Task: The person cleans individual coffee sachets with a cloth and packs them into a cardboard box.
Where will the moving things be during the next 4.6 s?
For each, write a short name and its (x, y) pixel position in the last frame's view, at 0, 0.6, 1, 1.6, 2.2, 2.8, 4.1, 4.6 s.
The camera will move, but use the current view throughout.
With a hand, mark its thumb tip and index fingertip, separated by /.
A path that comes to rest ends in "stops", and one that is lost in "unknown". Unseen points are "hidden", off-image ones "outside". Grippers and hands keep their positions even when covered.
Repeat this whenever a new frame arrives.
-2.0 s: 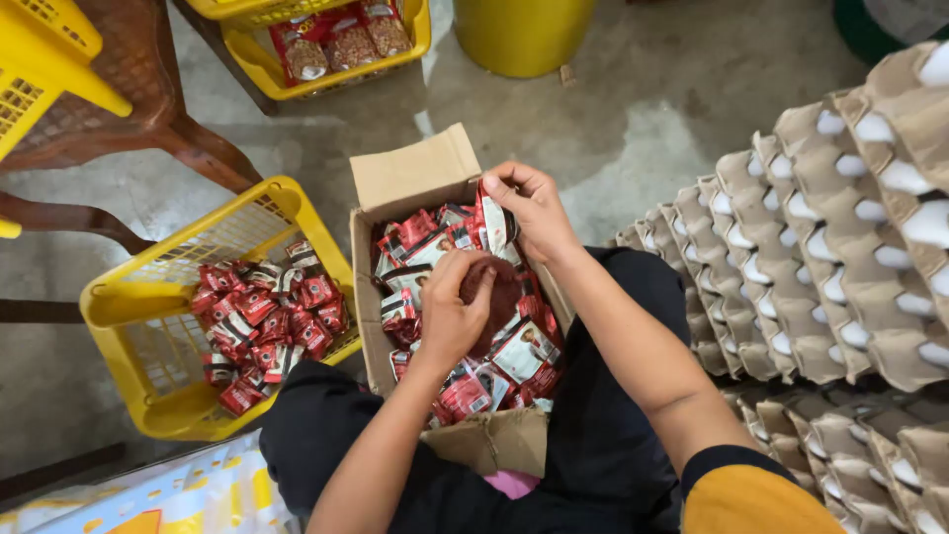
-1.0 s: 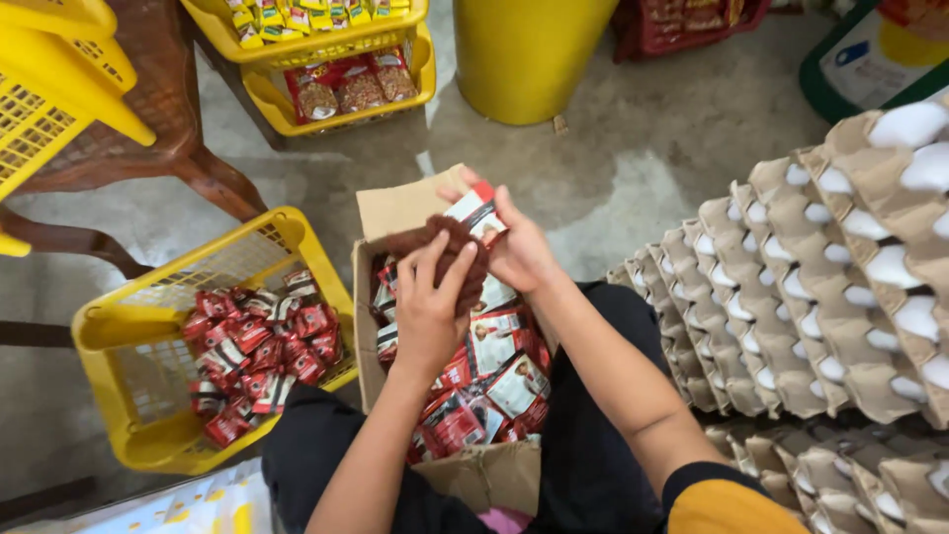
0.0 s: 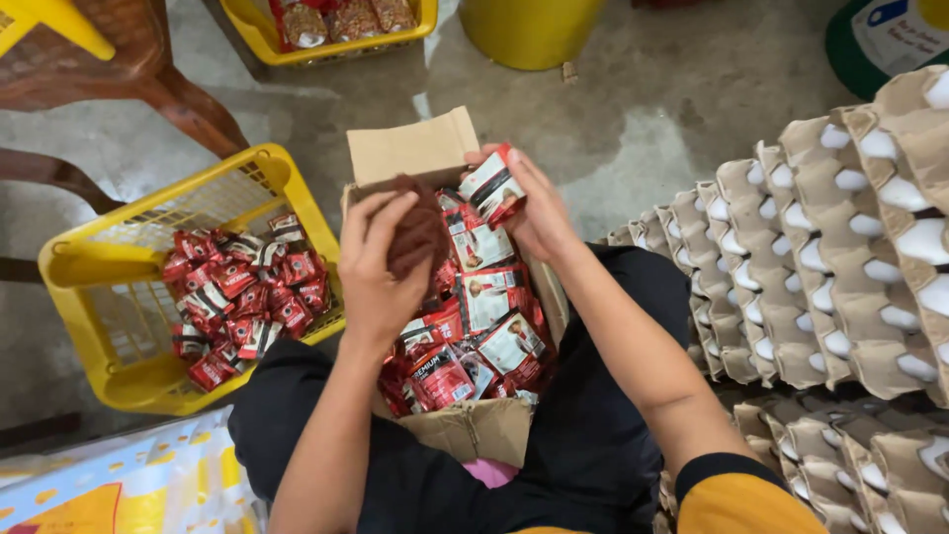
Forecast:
brown cloth: (415, 225) (452, 231) (451, 233) (456, 242) (416, 226) (374, 221) (420, 286) (451, 292)
red Nescafe coffee sachet: (492, 184) (469, 195) (464, 197) (472, 190) (471, 190) (483, 200) (445, 229) (455, 202)
left hand: (425, 246)/(416, 200) (470, 255)/(475, 226) (464, 253)/(456, 210) (467, 267)/(471, 232) (430, 228)/(417, 197) (374, 222)/(334, 189) (437, 261)/(426, 255) (470, 298)/(464, 273)
right hand: (517, 152)/(486, 146) (498, 173)/(460, 157) (481, 192)/(449, 179) (508, 164)/(467, 151) (472, 176)/(454, 162) (475, 194)/(467, 185) (422, 263)/(431, 191) (470, 187)/(438, 181)

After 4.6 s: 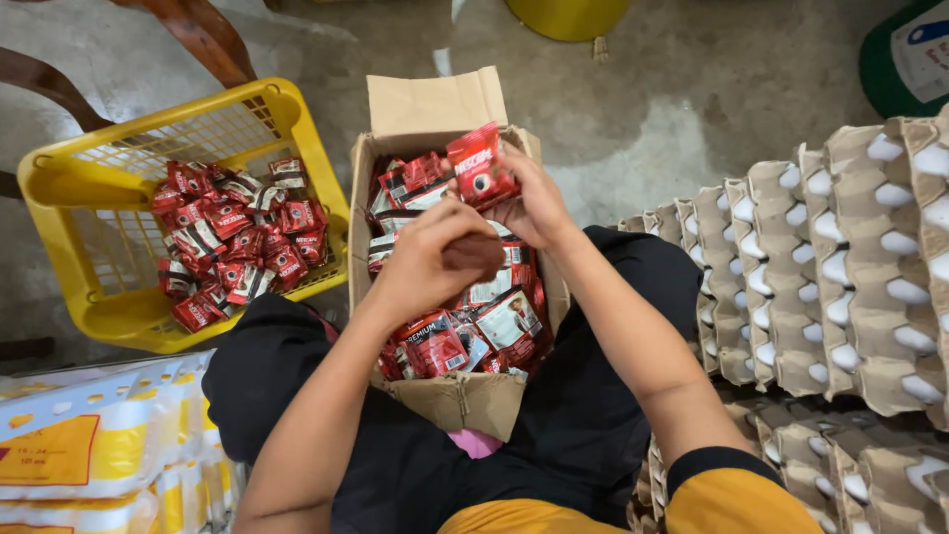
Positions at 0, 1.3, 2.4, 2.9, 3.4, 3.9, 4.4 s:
brown cloth: (472, 255) (353, 180) (475, 169) (486, 178) (427, 169) (436, 187) (382, 181)
red Nescafe coffee sachet: (482, 165) (457, 189) (514, 180) (499, 162) (485, 146) (484, 128) (519, 128)
left hand: (490, 264)/(487, 237) (350, 155)/(308, 131) (498, 225)/(507, 199) (498, 238)/(506, 203) (422, 161)/(404, 130) (515, 206)/(474, 154) (312, 144)/(370, 121)
right hand: (501, 150)/(466, 140) (450, 215)/(445, 170) (496, 189)/(493, 152) (493, 203)/(490, 153) (521, 134)/(486, 118) (512, 142)/(474, 129) (552, 114)/(507, 115)

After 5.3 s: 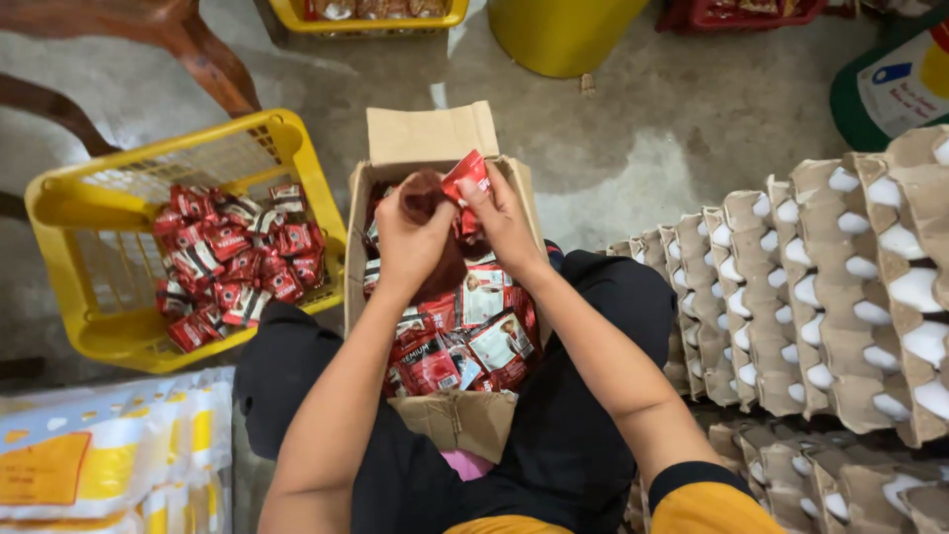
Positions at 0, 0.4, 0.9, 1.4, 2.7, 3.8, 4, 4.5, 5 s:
brown cloth: (427, 215) (430, 221) (432, 208) (412, 232) (404, 324) (325, 212) (353, 215) (405, 232) (391, 159)
red Nescafe coffee sachet: (467, 187) (471, 207) (468, 194) hidden (416, 196) (156, 227) stops
red Nescafe coffee sachet: hidden hidden hidden hidden hidden hidden (456, 257) (515, 149) (443, 186)
left hand: (451, 199)/(450, 184) (454, 213)/(449, 196) (457, 206)/(432, 159) (493, 216)/(472, 166) (416, 335)/(413, 317) (328, 249)/(323, 209) (350, 273)/(355, 202) (408, 257)/(406, 193) (401, 162)/(392, 137)
right hand: (468, 184)/(459, 170) (470, 198)/(462, 185) (475, 185)/(478, 189) (471, 201)/(474, 192) (450, 182)/(447, 174) (432, 309)/(434, 282) (455, 254)/(447, 257) (526, 133)/(511, 135) (435, 210)/(433, 174)

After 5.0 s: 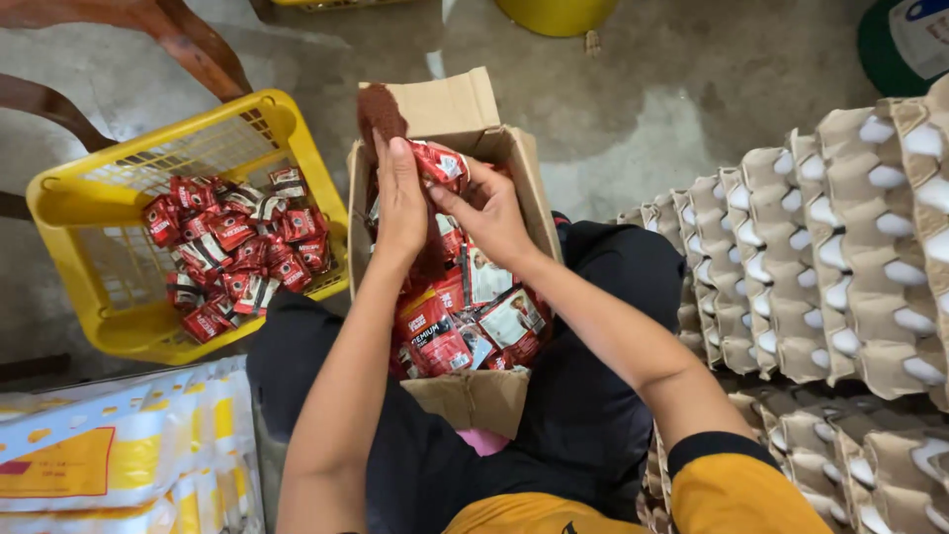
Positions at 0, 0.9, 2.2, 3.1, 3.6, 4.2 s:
brown cloth: (385, 141) (405, 204) (465, 193) (475, 200) (457, 211) (436, 209)
red Nescafe coffee sachet: (440, 165) (446, 195) (478, 167) (488, 172) (480, 184) (468, 200)
left hand: (395, 143)/(385, 118) (390, 166)/(400, 176) (459, 188)/(454, 172) (474, 206)/(471, 193) (449, 188)/(448, 171) (428, 179)/(433, 179)
right hand: (434, 191)/(429, 153) (454, 208)/(436, 182) (476, 151)/(473, 155) (491, 139)/(482, 147) (468, 160)/(468, 166) (448, 198)/(452, 160)

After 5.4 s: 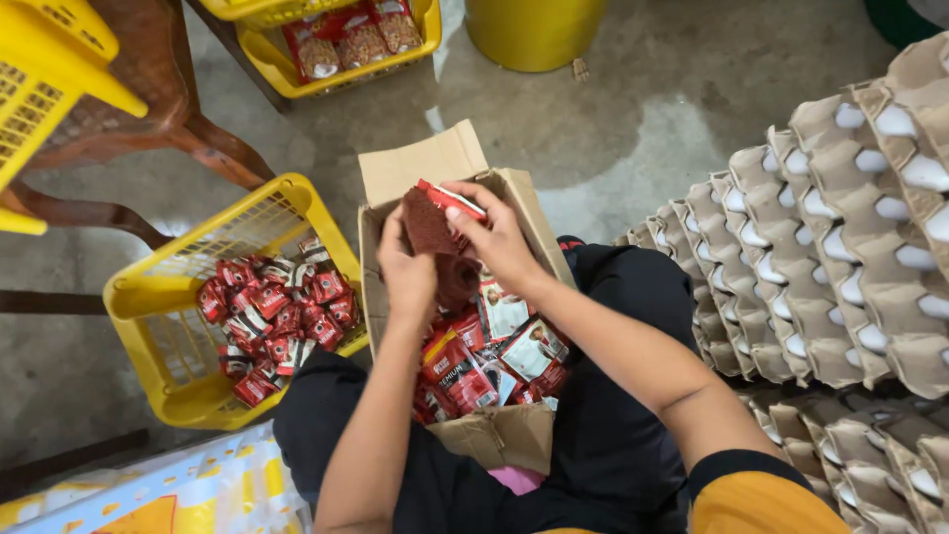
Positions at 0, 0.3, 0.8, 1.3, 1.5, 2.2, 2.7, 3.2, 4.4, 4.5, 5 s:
brown cloth: (436, 240) (426, 253) (377, 243) (423, 259) (421, 255) (432, 271) (434, 273) (428, 269) (409, 253) (410, 258) (449, 267)
red Nescafe coffee sachet: (452, 202) (453, 217) (427, 279) (425, 229) (440, 246) (450, 248) (453, 250) (455, 233) (475, 172) (479, 167) (450, 208)
left hand: (431, 227)/(413, 197) (409, 228)/(407, 223) (365, 219)/(378, 228) (408, 228)/(411, 213) (413, 230)/(419, 219) (427, 249)/(428, 224) (427, 247)/(426, 231) (418, 243)/(423, 228) (356, 216)/(368, 208) (362, 224)/(361, 214) (422, 221)/(417, 210)
right hand: (451, 214)/(443, 192) (440, 234)/(434, 208) (420, 286)/(425, 258) (426, 221)/(445, 209) (431, 222)/(438, 219) (434, 222)/(441, 219) (431, 224)/(440, 221) (445, 203)/(455, 201) (499, 154)/(499, 157) (504, 150)/(502, 154) (459, 199)/(446, 174)

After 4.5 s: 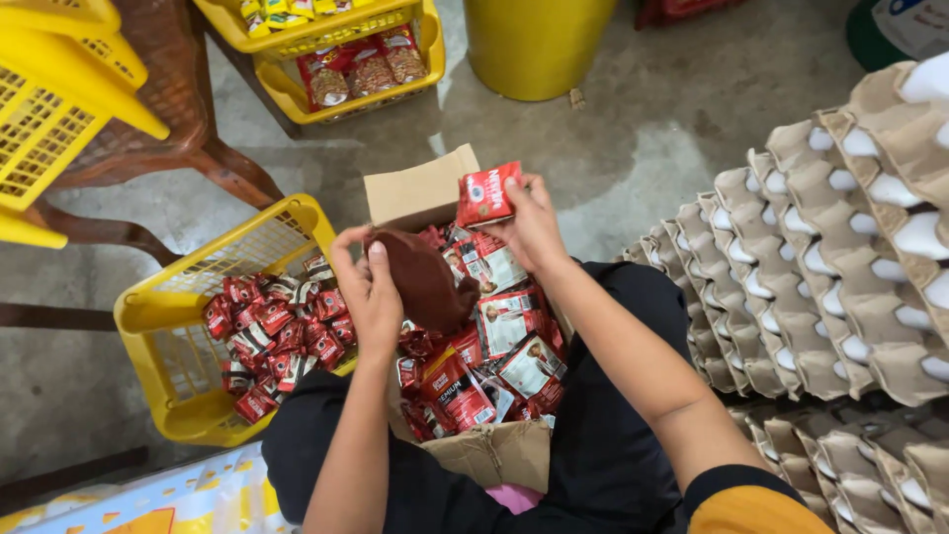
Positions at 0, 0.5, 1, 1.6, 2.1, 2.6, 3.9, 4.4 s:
brown cloth: (420, 277) (457, 288) (451, 285) (438, 292) (452, 289) (450, 286) (437, 281) (445, 278)
red Nescafe coffee sachet: (488, 194) (459, 232) (461, 226) (451, 245) (444, 227) (432, 240) (453, 250) (460, 236)
left hand: (376, 244)/(375, 234) (433, 243)/(428, 232) (428, 243)/(420, 226) (410, 257)/(406, 241) (439, 265)/(434, 254) (456, 268)/(453, 258) (414, 243)/(413, 225) (420, 237)/(419, 214)
right hand: (511, 179)/(509, 182) (468, 223)/(456, 200) (476, 212)/(454, 195) (455, 240)/(439, 217) (463, 223)/(453, 192) (461, 222)/(442, 207) (455, 234)/(437, 218) (472, 221)/(454, 206)

